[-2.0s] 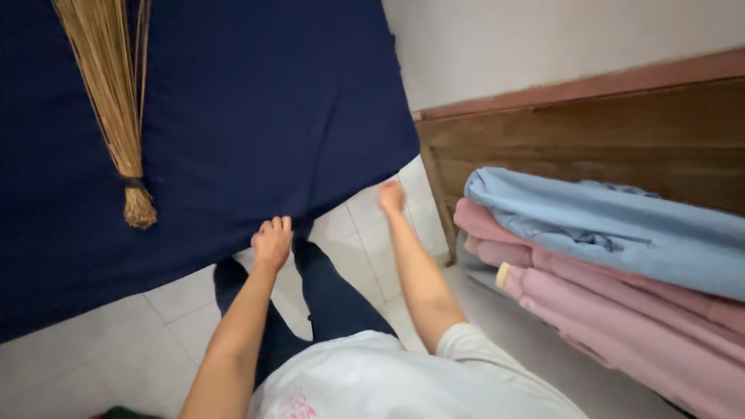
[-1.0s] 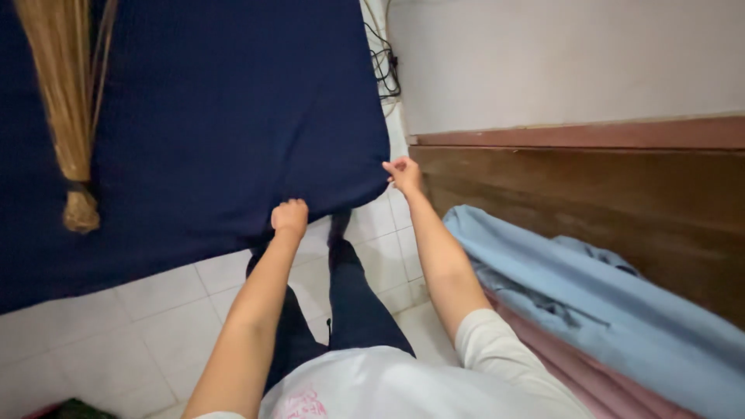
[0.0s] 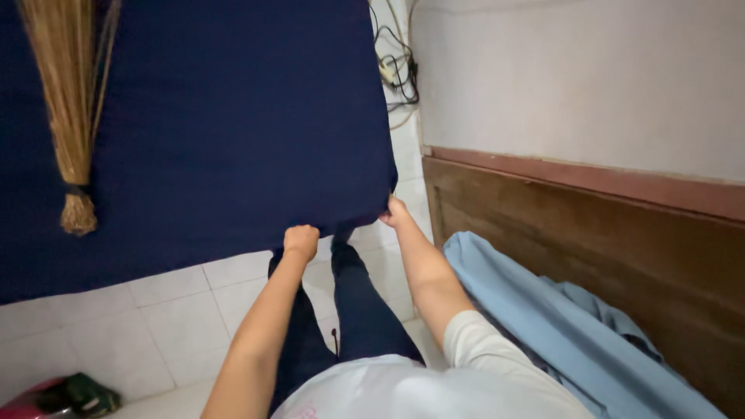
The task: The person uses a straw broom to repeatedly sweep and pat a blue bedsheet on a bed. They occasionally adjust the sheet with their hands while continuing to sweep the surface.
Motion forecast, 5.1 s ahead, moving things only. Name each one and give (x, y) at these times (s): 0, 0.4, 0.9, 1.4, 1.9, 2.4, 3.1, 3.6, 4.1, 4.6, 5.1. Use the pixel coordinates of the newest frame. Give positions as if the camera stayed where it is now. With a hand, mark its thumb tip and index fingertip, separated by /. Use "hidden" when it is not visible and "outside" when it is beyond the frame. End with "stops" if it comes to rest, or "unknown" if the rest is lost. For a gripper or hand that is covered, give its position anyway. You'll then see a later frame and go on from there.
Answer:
navy blue bedsheet: (198, 116) (215, 129) (227, 130) (223, 121) (234, 121) (172, 84) (172, 84) (96, 95) (73, 118) (71, 114) (53, 117)
left hand: (308, 239)/(310, 239) (350, 203)/(355, 183) (372, 196)/(382, 176) (380, 194)/(382, 176) (402, 203)/(416, 185) (315, 253)/(326, 220) (167, 291)/(144, 276) (61, 258)/(76, 271) (56, 275)/(61, 281) (33, 273)/(66, 278) (170, 250)/(180, 258)
right hand: (385, 186)/(376, 190) (385, 185)/(386, 191) (376, 190)/(373, 185) (376, 190)/(371, 196) (390, 203)/(389, 201) (335, 221)/(357, 196) (199, 261)/(192, 242) (181, 236)/(183, 249) (180, 241)/(185, 255) (282, 215)/(277, 217) (261, 219)/(261, 235)

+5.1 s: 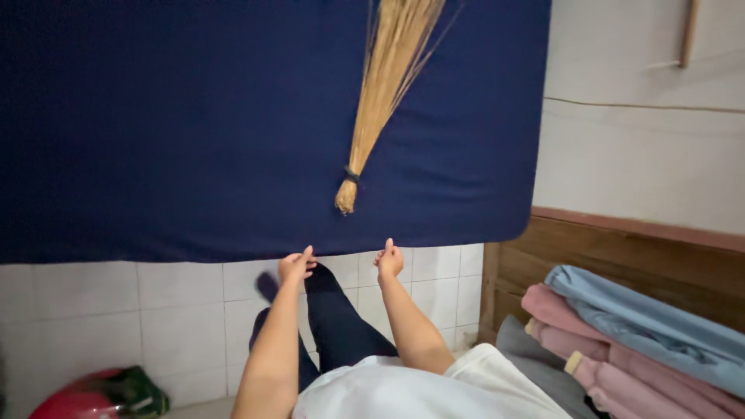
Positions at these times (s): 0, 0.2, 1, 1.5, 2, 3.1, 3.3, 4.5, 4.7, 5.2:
navy blue bedsheet: (268, 111) (273, 108) (228, 83) (228, 83) (228, 83) (189, 29) (217, 69) (202, 88) (226, 85) (201, 90)
left hand: (312, 245)/(313, 255) (315, 247)/(315, 258) (275, 260)/(279, 266) (169, 283)/(182, 286) (70, 254)/(71, 260) (48, 222)/(48, 217) (59, 199)/(47, 211) (37, 180)/(36, 182) (23, 190)/(24, 194) (41, 180)/(44, 182)
right hand: (391, 236)/(385, 250) (395, 237)/(388, 252) (347, 254)/(347, 256) (220, 218)/(218, 233) (162, 208)/(161, 216) (145, 235)/(145, 234) (125, 213)/(114, 210) (121, 186)/(114, 181) (162, 212)/(153, 208) (107, 181)/(89, 177)

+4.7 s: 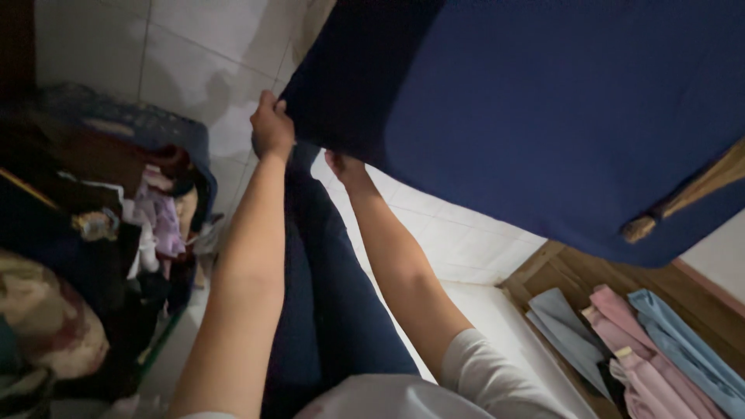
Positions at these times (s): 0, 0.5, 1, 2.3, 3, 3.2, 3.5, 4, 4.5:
navy blue bedsheet: (530, 93) (517, 100) (520, 118) (619, 116) stops
left hand: (280, 102)/(279, 106) (311, 109)/(307, 105) (315, 82)/(312, 87) (385, 168)/(401, 147) (435, 242)/(450, 222) (463, 263)/(479, 244) (494, 279)/(513, 264) (551, 284)/(570, 272) (612, 272)/(610, 263)
right hand: (339, 137)/(335, 130) (359, 130)/(340, 112) (359, 143)/(339, 125) (351, 204)/(362, 171) (450, 279)/(468, 268) (477, 296)/(495, 288) (495, 317)/(512, 310) (560, 328)/(570, 322) (645, 294)/(650, 287)

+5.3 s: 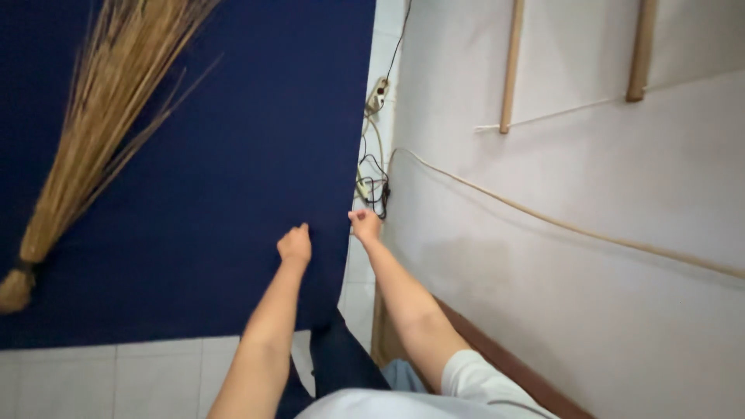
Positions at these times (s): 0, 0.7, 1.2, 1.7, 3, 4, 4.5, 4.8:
straw broom: (95, 134) (95, 134) (95, 134) (95, 134) (198, 185) (114, 317) (289, 210) (51, 386)
navy blue bedsheet: (198, 157) (186, 182) (184, 205) (193, 207) (57, 108) stops
left hand: (302, 232)/(305, 230) (326, 262)/(319, 258) (318, 284)/(317, 286) (315, 286)/(308, 284) (223, 258)/(206, 267) (261, 310)/(269, 318) (285, 307)/(277, 299) (214, 370)/(213, 369)
right hand: (349, 213)/(355, 217) (353, 231)/(355, 230) (338, 247)/(335, 251) (334, 251)/(345, 242) (356, 196)/(362, 175) (278, 348)/(278, 336) (293, 281)/(290, 291) (219, 376)/(219, 362)

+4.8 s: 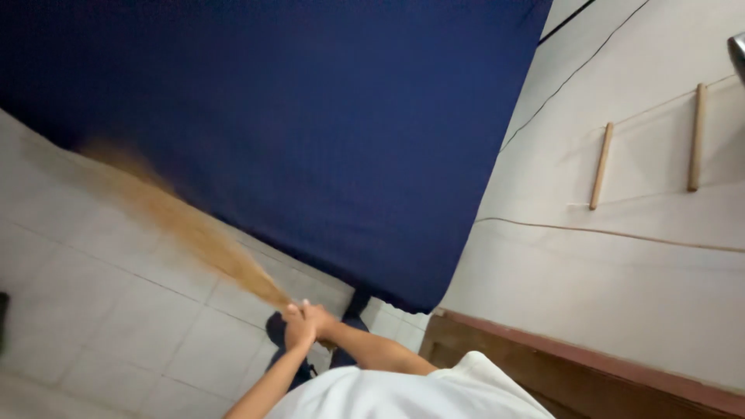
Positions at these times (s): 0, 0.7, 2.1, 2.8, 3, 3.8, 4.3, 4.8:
straw broom: (209, 244) (419, 198) (458, 2) outside (426, 82) (172, 76) (202, 106) (233, 129)
left hand: (315, 297)/(302, 303) (353, 241)/(347, 243) (410, 85)/(396, 76) (368, 144)/(338, 136) (393, 182)/(371, 175) (214, 159)/(213, 153) (233, 172)/(229, 175) (256, 180)/(259, 182)
right hand: (298, 315)/(299, 304) (355, 228)/(373, 237) (411, 51)/(419, 61) (336, 126)/(346, 116) (379, 163)/(388, 171) (245, 203)/(244, 193) (244, 225)/(250, 224) (264, 217)/(257, 225)

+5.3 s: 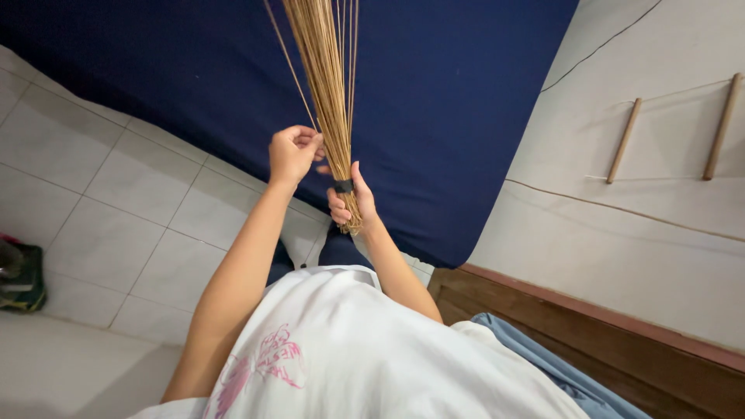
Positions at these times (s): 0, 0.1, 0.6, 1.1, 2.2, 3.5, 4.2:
straw broom: (328, 87) (329, 86) (347, 95) (406, 90) (211, 70) (146, 20) (311, 108)
left hand: (322, 134)/(321, 138) (323, 134)/(322, 137) (336, 145)/(335, 147) (347, 173)/(354, 172) (186, 161)/(160, 150) (134, 150)/(165, 174) (206, 132)/(198, 147)
right hand: (361, 163)/(321, 168) (360, 163)/(320, 165) (365, 169)/(336, 179) (353, 173)/(353, 178) (175, 159)/(176, 168) (149, 148)/(157, 155) (231, 113)/(228, 122)

